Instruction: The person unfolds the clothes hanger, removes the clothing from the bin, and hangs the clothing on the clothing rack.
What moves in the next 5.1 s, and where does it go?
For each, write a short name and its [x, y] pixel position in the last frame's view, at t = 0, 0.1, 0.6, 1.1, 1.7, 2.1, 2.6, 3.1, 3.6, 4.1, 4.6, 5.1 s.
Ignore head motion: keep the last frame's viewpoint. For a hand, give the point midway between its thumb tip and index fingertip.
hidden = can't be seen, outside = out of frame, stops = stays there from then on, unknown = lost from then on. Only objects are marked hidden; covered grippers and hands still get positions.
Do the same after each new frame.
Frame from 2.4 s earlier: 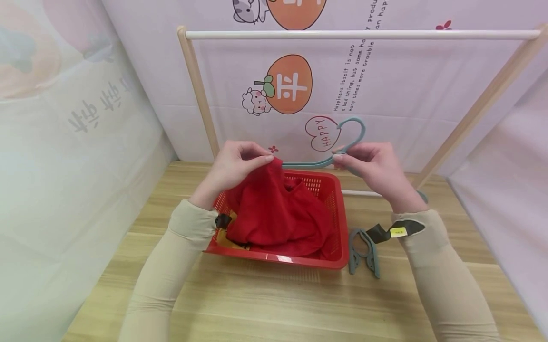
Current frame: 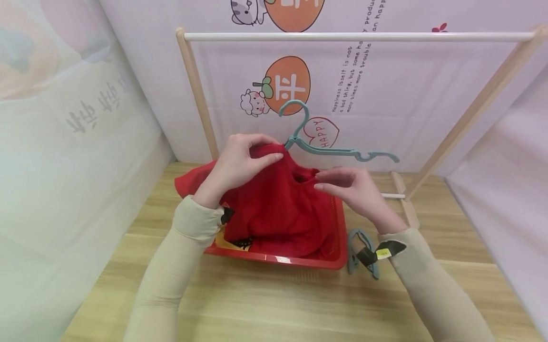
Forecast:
teal folding hanger: [293, 141] [292, 140] [290, 141] [289, 142] [269, 146] [259, 149] [260, 157] [263, 149] [264, 144] [263, 140] [271, 143] [274, 146]
left hand: [287, 150] [286, 150] [283, 153] [282, 154] [263, 160] [253, 162] [253, 167] [256, 161] [258, 155] [258, 152] [264, 155] [268, 156]
right hand: [323, 180] [325, 175] [317, 170] [316, 184] [349, 180] [363, 177] [370, 175] [364, 171] [361, 164] [361, 157] [350, 156] [338, 156]

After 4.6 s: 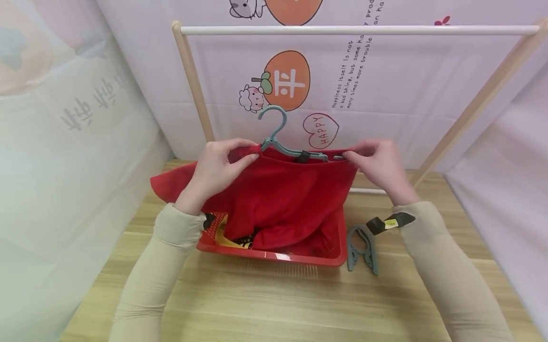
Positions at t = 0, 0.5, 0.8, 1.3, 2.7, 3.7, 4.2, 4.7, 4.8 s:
red T-shirt: [276, 196] [277, 196] [277, 196] [280, 195] [288, 187] [291, 185] [291, 192] [289, 191] [287, 189]
teal folding hanger: [271, 141] [274, 143] [277, 140] [285, 145] [326, 121] [337, 119] [323, 127] [308, 127] [299, 121]
left hand: [263, 152] [267, 154] [272, 154] [277, 157] [227, 141] [226, 129] [257, 141] [259, 151] [252, 149]
right hand: [351, 153] [339, 154] [323, 150] [318, 143] [347, 143] [358, 141] [346, 149] [362, 146] [375, 145]

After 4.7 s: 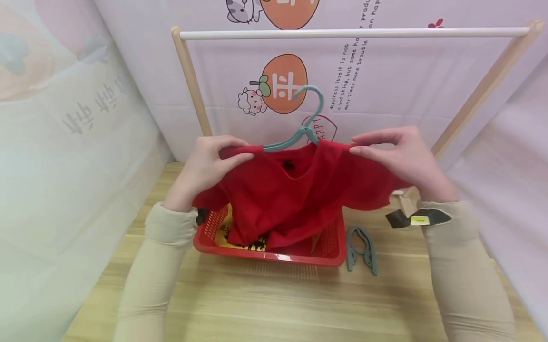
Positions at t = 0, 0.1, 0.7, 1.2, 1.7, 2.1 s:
red T-shirt: [287, 192] [285, 190] [278, 177] [277, 185] [287, 196] [295, 191]
teal folding hanger: [305, 128] [296, 122] [248, 104] [266, 113] [287, 128] [302, 116]
left hand: [257, 152] [250, 150] [211, 140] [223, 145] [240, 152] [252, 141]
right hand: [358, 146] [371, 146] [418, 144] [394, 144] [361, 158] [373, 153]

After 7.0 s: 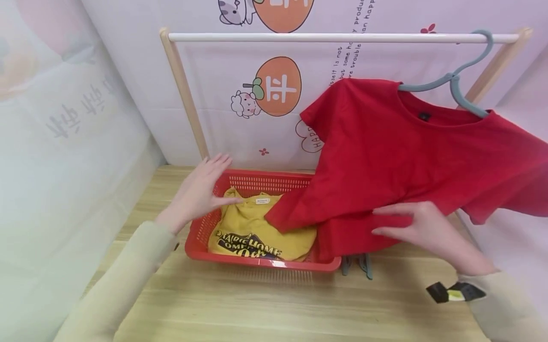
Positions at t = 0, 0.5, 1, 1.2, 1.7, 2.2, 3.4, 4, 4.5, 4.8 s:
red T-shirt: [404, 163] [404, 163] [404, 163] [403, 164] [404, 159] [412, 151] [421, 169] [421, 171] [423, 167] [423, 166]
left hand: [244, 179] [211, 228] [213, 228] stops
right hand: [381, 222] [360, 246] [359, 245] [363, 242] [384, 218] [438, 182] [364, 225] [362, 210] [381, 147] [371, 156]

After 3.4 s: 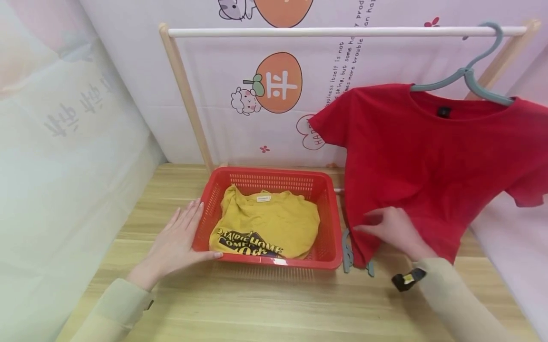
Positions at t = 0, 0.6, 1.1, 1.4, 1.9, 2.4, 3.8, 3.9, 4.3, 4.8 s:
right hand: [366, 222] [364, 208] [383, 144] [372, 153] [368, 163] [391, 137] [375, 248] [374, 251] [367, 255] [369, 254]

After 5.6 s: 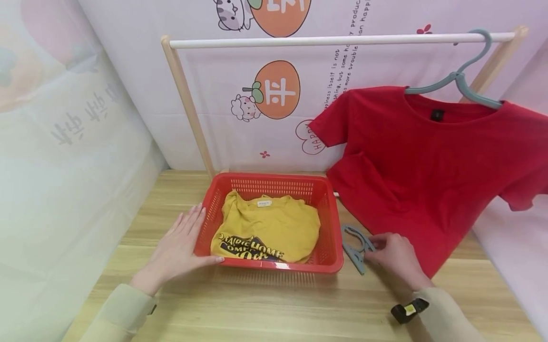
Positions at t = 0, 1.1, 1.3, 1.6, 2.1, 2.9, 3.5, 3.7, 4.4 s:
teal folding hanger: [358, 247] [340, 201] [327, 197] [307, 202] [299, 198] [283, 196] [287, 185] [287, 184] [283, 181]
right hand: [371, 247] [355, 202] [343, 198] [325, 202] [316, 199] [300, 195] [297, 184] [297, 186] [320, 177]

